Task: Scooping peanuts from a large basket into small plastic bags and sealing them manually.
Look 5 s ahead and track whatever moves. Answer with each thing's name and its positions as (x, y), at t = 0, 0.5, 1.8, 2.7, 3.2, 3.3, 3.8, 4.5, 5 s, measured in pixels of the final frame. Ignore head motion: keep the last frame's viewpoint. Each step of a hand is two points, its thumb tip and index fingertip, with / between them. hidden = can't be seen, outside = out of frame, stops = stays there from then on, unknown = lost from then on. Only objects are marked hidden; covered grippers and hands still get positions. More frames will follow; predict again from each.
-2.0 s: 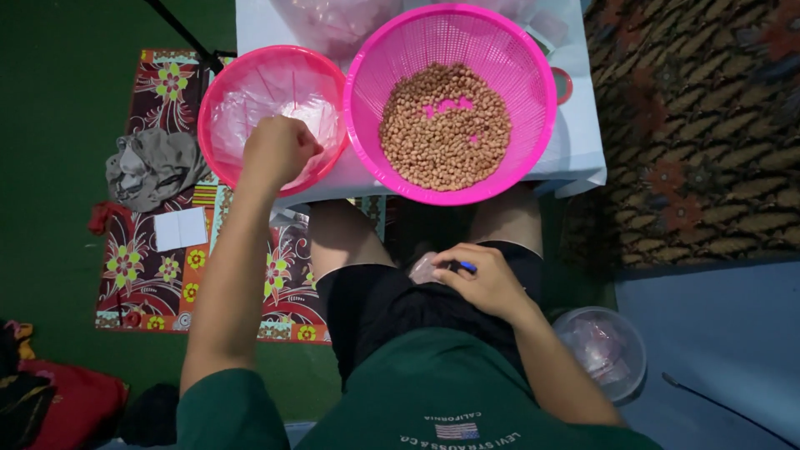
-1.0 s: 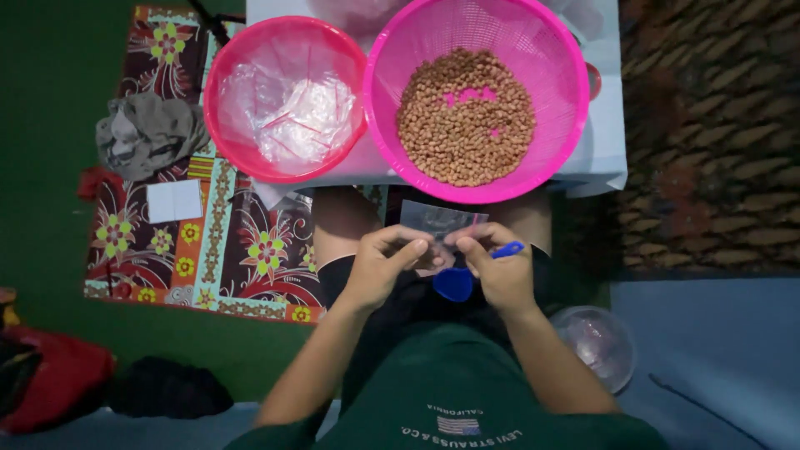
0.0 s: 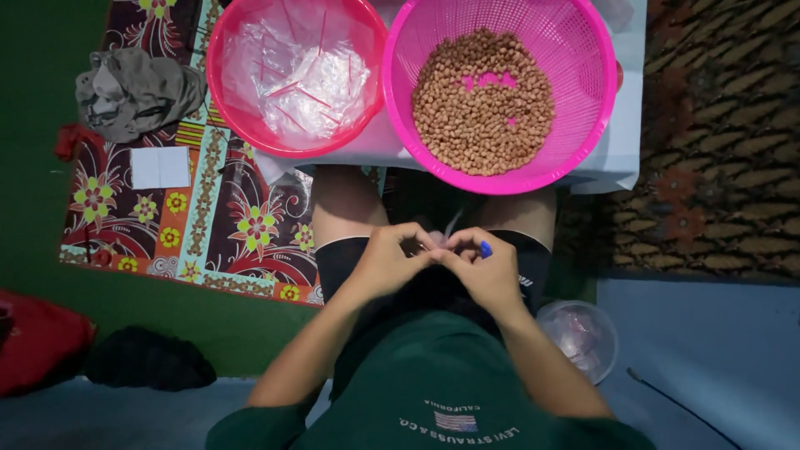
blue plastic ladle: (485, 251) (484, 249) (529, 156) (544, 159) (549, 158) (548, 160) (495, 165) (519, 264) (493, 251)
small clear zip bag: (441, 240) (437, 248) (382, 192) (433, 140) (443, 135) (446, 137) (446, 135) (462, 244) (440, 248)
left hand: (437, 259)/(433, 250) (431, 249)/(429, 243) (365, 228)/(366, 208) (425, 163)/(429, 154) (435, 148)/(441, 140) (438, 147)/(444, 137) (439, 145)/(432, 118) (461, 231)/(462, 222) (434, 245)/(435, 244)
right hand: (432, 253)/(445, 243) (448, 252)/(448, 243) (552, 183)/(553, 164) (577, 189)/(574, 174) (582, 191)/(577, 176) (584, 192)/(578, 176) (517, 229)/(526, 211) (475, 254)/(490, 218) (452, 252)/(452, 234)

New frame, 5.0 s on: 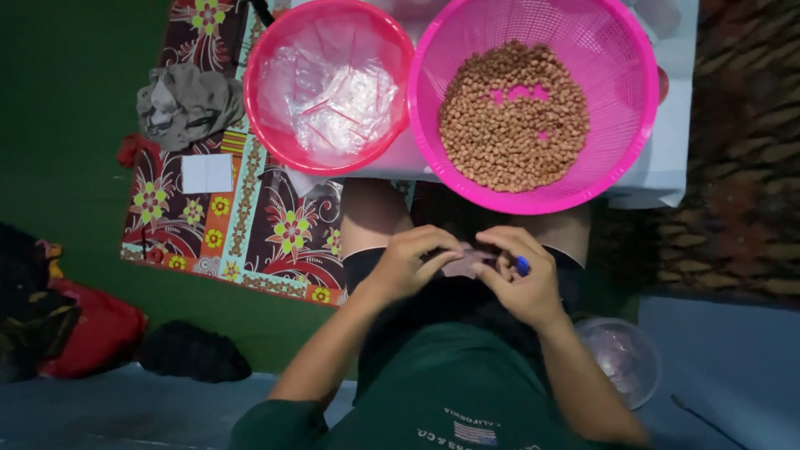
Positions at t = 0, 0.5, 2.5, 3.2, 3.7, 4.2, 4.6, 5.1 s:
blue plastic ladle: (520, 265) (508, 266) (558, 267) (541, 262) (534, 263) (527, 265) (554, 275) (546, 274)
left hand: (459, 256)/(459, 255) (462, 266)/(465, 249) outside (375, 116)/(372, 113) (366, 117)/(365, 97) (353, 80)/(348, 73) (325, 50)/(307, 61) (331, 70)/(330, 59)
right hand: (477, 264)/(478, 246) (472, 253)/(470, 251) (522, 259)/(522, 256) (506, 257)/(506, 257) (497, 259)/(498, 259) (496, 262)/(495, 258) (511, 266)/(512, 261) (504, 267)/(506, 265)

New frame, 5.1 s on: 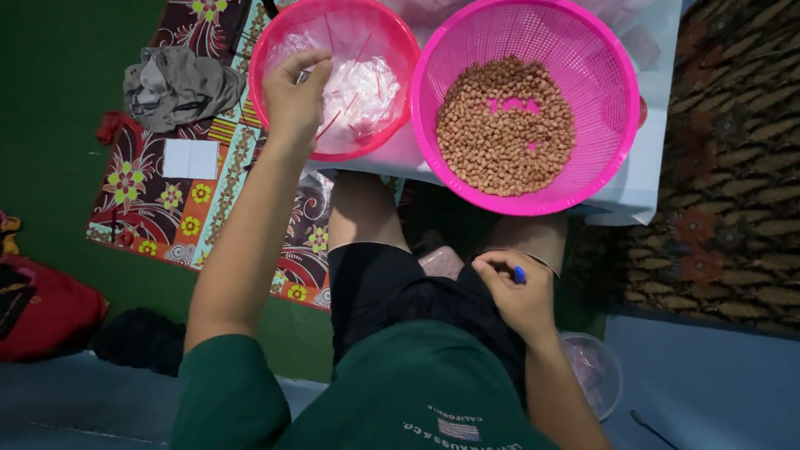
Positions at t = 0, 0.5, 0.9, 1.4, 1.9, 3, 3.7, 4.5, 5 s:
blue plastic ladle: (518, 274) (499, 276) (483, 286) (499, 282) (488, 264) (493, 261) (488, 278) (489, 262) (495, 265)
small clear zip bag: (319, 94) (405, 246) (432, 265) (438, 231) (441, 255) (437, 240) (436, 245) (443, 246) (443, 249)
left hand: (327, 67)/(327, 56) (422, 201)/(432, 197) (448, 275)/(448, 243) (421, 246)/(420, 238) (435, 267)/(438, 253) (449, 263)/(446, 256) (453, 270)/(450, 261) (448, 257)/(444, 259) (439, 268)/(452, 267)
right hand: (479, 267)/(481, 264) (449, 286)/(463, 241) (446, 268)/(450, 266) (471, 250)/(484, 223) (450, 257)/(449, 256) (443, 259)/(455, 252) (450, 258)/(453, 249) (465, 256)/(464, 251) (464, 265)/(464, 260)

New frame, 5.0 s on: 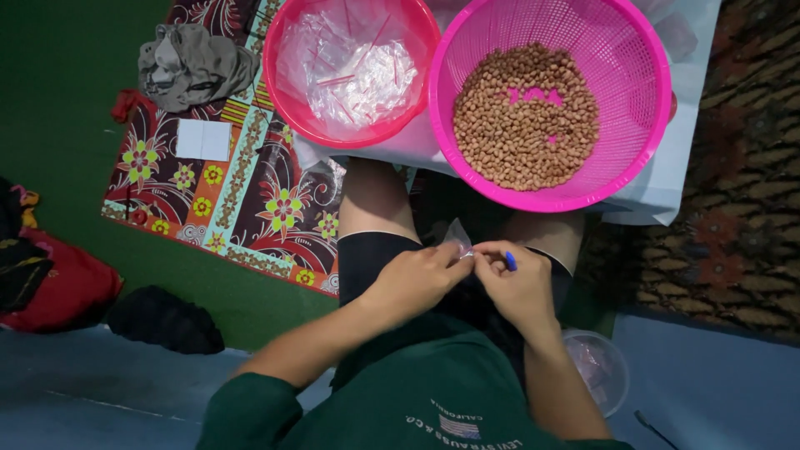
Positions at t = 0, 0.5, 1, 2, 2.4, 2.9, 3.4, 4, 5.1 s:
blue plastic ladle: (510, 261) (516, 268) (640, 203) (569, 161) (587, 162) (587, 163) (565, 177) (618, 268) (530, 288)
small clear zip bag: (458, 243) (460, 261) (439, 161) (458, 146) (469, 146) (469, 148) (475, 146) (481, 141) (475, 261)
left hand: (453, 262)/(466, 261) (453, 274)/(457, 273) (425, 185)/(431, 165) (453, 156)/(454, 143) (463, 158)/(466, 147) (466, 155)/(468, 146) (472, 151)/(467, 117) (472, 146)/(471, 136) (474, 260)/(484, 249)
right hand: (478, 260)/(478, 254) (484, 278)/(482, 265) (735, 260)/(693, 220) (601, 198)/(604, 181) (619, 200)/(621, 184) (617, 203)/(621, 186) (601, 241)/(611, 220) (712, 386)/(693, 329) (483, 266)/(491, 261)

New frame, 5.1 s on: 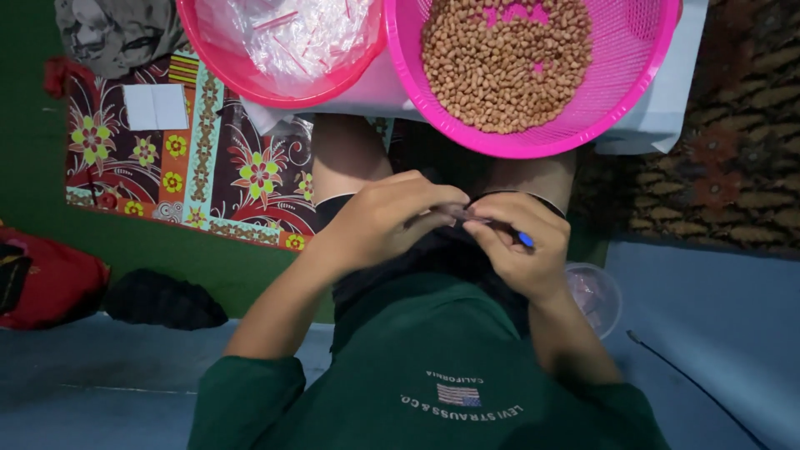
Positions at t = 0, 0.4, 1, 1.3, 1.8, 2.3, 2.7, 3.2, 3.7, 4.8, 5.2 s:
blue plastic ladle: (519, 236) (520, 232) (512, 237) (510, 236) (509, 233) (506, 235) (502, 231) (537, 210) (538, 205) (506, 217) (507, 233)
small clear zip bag: (455, 215) (455, 213) (444, 217) (443, 217) (445, 216) (441, 217) (443, 216) (452, 146) outside hidden hidden
left hand: (453, 214)/(462, 201) (447, 201)/(450, 199) (457, 216)/(457, 213) (454, 214)/(454, 211) (450, 211)/(449, 213) (453, 214)/(449, 219) (449, 213)/(446, 217) (436, 144)/(436, 131) outside (315, 3)/outside outside
right hand: (465, 217)/(474, 211) (473, 212)/(480, 208) (465, 215)/(468, 216) (463, 213)/(465, 211) (462, 212)/(465, 207) (464, 213)/(463, 214) (463, 213)/(463, 213) (485, 201)/(493, 188) (494, 203)/(495, 196) (469, 226)/(467, 217) (473, 243)/(469, 227)

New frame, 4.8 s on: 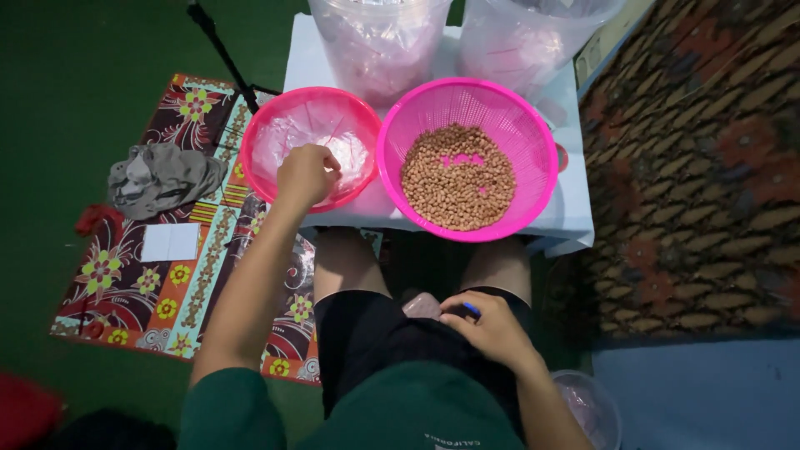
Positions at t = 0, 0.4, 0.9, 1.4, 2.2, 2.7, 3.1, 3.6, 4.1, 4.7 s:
blue plastic ladle: (471, 310) (473, 321) (492, 327) (501, 322) (521, 333) (474, 306) (461, 321) (461, 310) (456, 298) (463, 318)
small clear zip bag: hidden (310, 145) (427, 292) (443, 318) (467, 292) (443, 289) (421, 284) (424, 289) (420, 290) (405, 287)
left hand: (331, 176)/(334, 171) (306, 149)/(309, 140) (427, 277)/(433, 267) (437, 328)/(436, 317) (443, 297)/(439, 280) (438, 308)/(433, 302) (428, 314)/(422, 305) (424, 306)/(421, 302) (416, 302)/(419, 299) (402, 308)/(398, 297)
right hand: (444, 319)/(442, 312) (448, 331)/(444, 319) (447, 326)/(464, 263) (464, 314)/(461, 308) (496, 292)/(501, 283) (434, 309)/(444, 302) (424, 307)/(431, 299) (433, 300)/(434, 295) (435, 299)/(434, 295) (476, 290)/(454, 292)

